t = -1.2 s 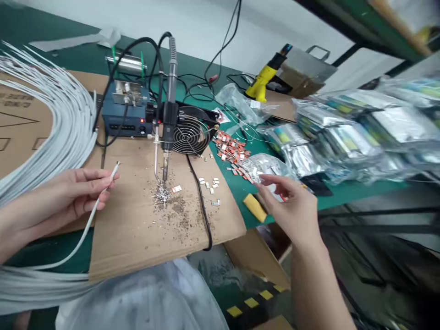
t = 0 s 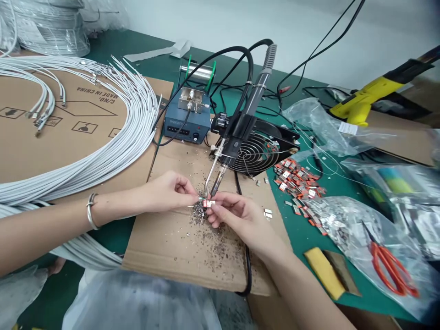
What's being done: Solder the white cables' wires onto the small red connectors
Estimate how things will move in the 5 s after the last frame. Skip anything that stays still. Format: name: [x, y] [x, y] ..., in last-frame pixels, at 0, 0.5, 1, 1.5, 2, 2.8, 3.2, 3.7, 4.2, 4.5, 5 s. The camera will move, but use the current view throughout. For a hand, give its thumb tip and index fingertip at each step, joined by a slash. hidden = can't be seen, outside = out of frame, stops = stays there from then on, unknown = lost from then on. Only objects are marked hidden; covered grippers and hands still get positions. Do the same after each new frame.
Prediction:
white cable: [197, 199] [203, 199] [204, 199] [204, 199] [188, 199] [187, 199] [187, 199] [203, 200] [186, 200] stops
right hand: [209, 205]/[208, 201] [214, 202]/[213, 199] stops

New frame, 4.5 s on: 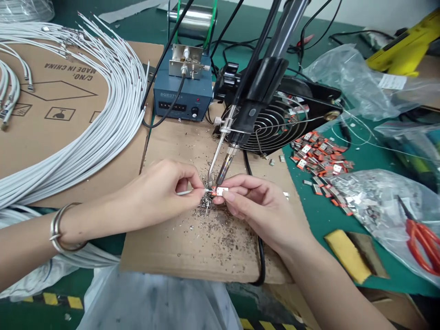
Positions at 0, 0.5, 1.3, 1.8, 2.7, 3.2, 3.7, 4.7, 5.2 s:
white cable: [184, 192] [183, 193] [184, 192] [183, 192] [183, 191] [183, 190] [183, 190] [183, 192] [205, 218]
small red connector: [220, 192] [220, 193] [220, 192] [219, 193] [220, 192] [220, 191] [221, 192] [220, 191] [224, 224]
left hand: [199, 192]/[198, 201] [200, 192]/[200, 200] [199, 191]/[200, 199] [199, 192]/[198, 199] [200, 193]/[199, 200] [199, 191]/[200, 198] [201, 191]/[201, 197] [201, 195]/[197, 200] [203, 220]/[196, 228]
right hand: [221, 193]/[218, 188] [221, 193]/[218, 188] [221, 194]/[218, 187] [220, 195]/[218, 190] [221, 194]/[218, 188] [221, 194]/[219, 188] [222, 192]/[219, 188] [220, 192]/[218, 188] [223, 228]/[220, 220]

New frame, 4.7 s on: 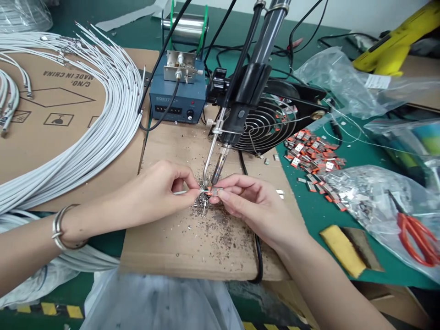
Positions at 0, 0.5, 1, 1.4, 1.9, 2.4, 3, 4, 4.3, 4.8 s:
white cable: [180, 192] [202, 217] [138, 223] [131, 223] [149, 221] [138, 222] [199, 191] stops
small red connector: [215, 191] [220, 221] [213, 194] stops
left hand: [197, 194]/[194, 200] [200, 219]/[193, 227] [202, 194]/[195, 198] [204, 193]/[196, 199] [201, 193]/[197, 198] [204, 196]/[198, 201] [204, 193]/[195, 199] [204, 193]/[196, 198] [202, 193]/[196, 198] [199, 193]/[193, 199]
right hand: [215, 192]/[213, 188] [218, 225]/[216, 218] [213, 195]/[213, 191] [216, 194]/[216, 192] [213, 195]/[215, 194] [214, 192]/[215, 190] [213, 192]/[217, 192] stops

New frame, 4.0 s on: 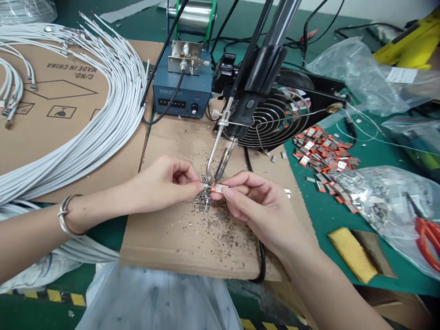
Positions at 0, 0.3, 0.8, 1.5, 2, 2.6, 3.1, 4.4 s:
white cable: [203, 185] [205, 186] [203, 185] [204, 182] [204, 184] [203, 185] [204, 200] [183, 190]
small red connector: [219, 188] [220, 189] [218, 188] [218, 185] [220, 188] [219, 187] [219, 200] [218, 189]
left hand: [207, 188]/[198, 194] [204, 188]/[197, 194] [202, 188]/[195, 194] [203, 185]/[196, 191] [205, 187]/[198, 192] [203, 188]/[197, 193] [204, 204]/[196, 210] [196, 190]/[194, 196]
right hand: [219, 188]/[223, 188] [221, 190]/[224, 190] [218, 189]/[222, 189] [219, 185]/[220, 183] [222, 188]/[221, 186] [221, 189]/[221, 188] [220, 202]/[221, 202] [218, 189]/[219, 186]

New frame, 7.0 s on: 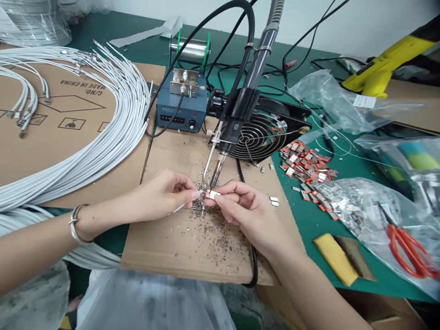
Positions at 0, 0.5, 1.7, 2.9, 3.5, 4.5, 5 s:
white cable: [179, 209] [180, 208] [174, 215] [157, 218] [155, 220] [103, 188] [106, 185]
left hand: [204, 194]/[197, 205] [202, 196]/[199, 205] [198, 195]/[194, 207] [206, 195]/[198, 207] [209, 196]/[197, 207] [115, 106]/[113, 110] [117, 109]/[115, 114]

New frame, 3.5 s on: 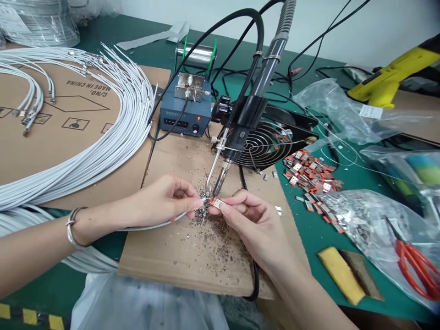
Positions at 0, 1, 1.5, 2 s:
white cable: [155, 226] [103, 190] stops
left hand: [211, 204]/[198, 214] [119, 109]/[117, 113] [121, 111]/[119, 116] [121, 106]/[119, 115]

